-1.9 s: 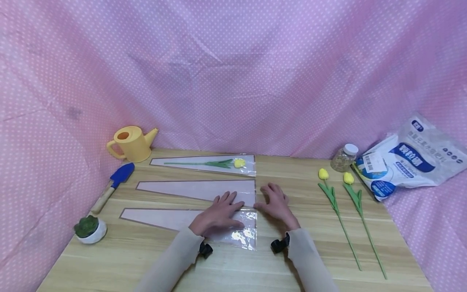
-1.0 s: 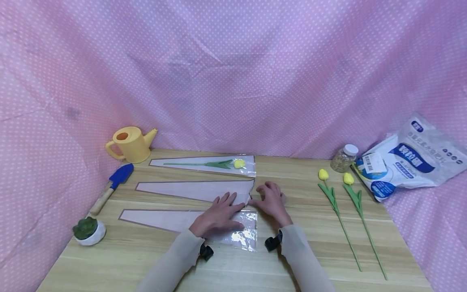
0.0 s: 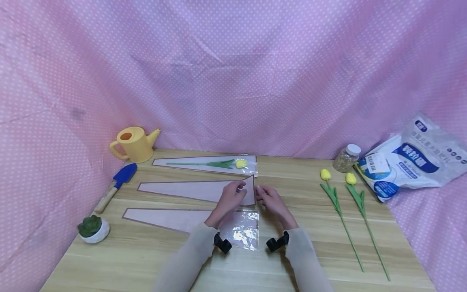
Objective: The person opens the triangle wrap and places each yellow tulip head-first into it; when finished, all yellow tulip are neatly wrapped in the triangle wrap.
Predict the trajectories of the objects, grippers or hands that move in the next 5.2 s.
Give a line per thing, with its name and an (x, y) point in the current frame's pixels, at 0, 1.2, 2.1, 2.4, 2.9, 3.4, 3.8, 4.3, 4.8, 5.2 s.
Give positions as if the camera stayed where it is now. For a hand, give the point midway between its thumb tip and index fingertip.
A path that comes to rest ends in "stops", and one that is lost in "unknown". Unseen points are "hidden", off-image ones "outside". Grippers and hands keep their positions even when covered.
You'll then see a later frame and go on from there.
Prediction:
right hand: (255, 189) (250, 185) (246, 186) (242, 185) (244, 186) (250, 189) (250, 191) (252, 191) (251, 191) (261, 189)

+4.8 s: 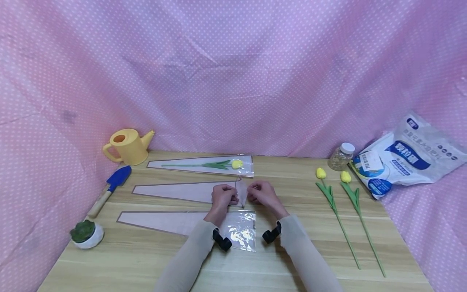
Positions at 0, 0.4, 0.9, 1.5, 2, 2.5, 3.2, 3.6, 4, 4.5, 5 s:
right hand: (247, 191) (257, 189) (289, 190) (323, 196) (339, 203) (339, 214) (340, 220) (339, 223) (339, 223) (338, 220) (331, 216)

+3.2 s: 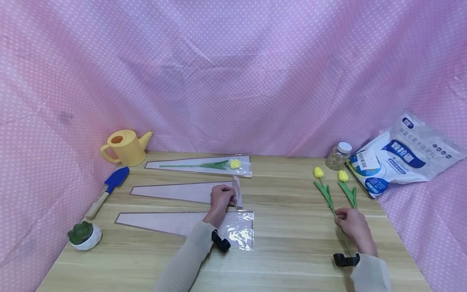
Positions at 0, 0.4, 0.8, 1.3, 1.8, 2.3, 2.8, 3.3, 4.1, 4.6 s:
yellow tulip with green stem: (333, 209) (332, 209) (332, 209) (332, 207) (327, 204) (322, 201) (318, 199) (312, 196) (312, 192) (308, 191)
right hand: (338, 218) (336, 222) (337, 221) (336, 219) (328, 215) (319, 212) (313, 207) (303, 201) (299, 193) (294, 190)

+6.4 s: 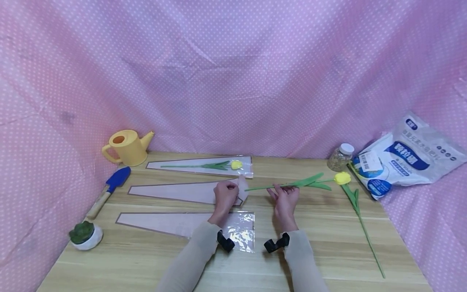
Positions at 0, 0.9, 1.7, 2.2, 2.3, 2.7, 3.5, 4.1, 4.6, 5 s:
yellow tulip with green stem: (295, 184) (281, 182) (273, 183) (268, 185) (266, 185) (266, 185) (256, 187) (254, 188) (250, 189) (249, 189)
left hand: (236, 189) (238, 189) (240, 188) (241, 188) (242, 188) (242, 189) stops
right hand: (281, 185) (274, 182) (275, 180) (273, 182) (272, 182) (278, 181) (267, 185) (275, 182) (269, 184) (272, 186)

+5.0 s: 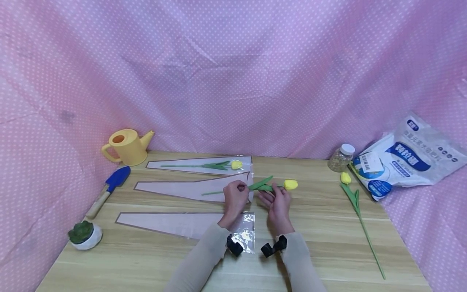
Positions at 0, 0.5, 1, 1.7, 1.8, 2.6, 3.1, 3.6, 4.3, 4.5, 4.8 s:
clear triangle flower wrap with brown border: (200, 191) (200, 191) (200, 191) (200, 191) (200, 192) (204, 191) (209, 191) stops
yellow tulip with green stem: (249, 189) (244, 190) (240, 190) (234, 191) (234, 191) (239, 191) (241, 190) stops
left hand: (246, 188) (247, 188) (247, 188) (251, 188) (252, 189) (242, 182) (226, 187) stops
right hand: (273, 186) (270, 185) (268, 187) (261, 187) (261, 188) (267, 187) (270, 186) (273, 185) (276, 184) (281, 182) (285, 182)

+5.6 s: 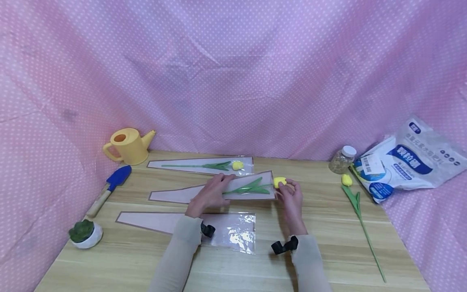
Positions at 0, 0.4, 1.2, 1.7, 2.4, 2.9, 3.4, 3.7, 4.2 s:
clear triangle flower wrap with brown border: (215, 191) (215, 191) (214, 190) (212, 190) (202, 187) stops
yellow tulip with green stem: (237, 191) (235, 191) (222, 193) (216, 192) (204, 188) stops
left hand: (231, 190) (232, 191) (231, 189) (228, 188) (214, 188) (213, 185) (212, 186) (213, 185) (223, 198)
right hand: (283, 183) (279, 184) (274, 185) (266, 187) (253, 196) (250, 195) (252, 194) (257, 194) (260, 205)

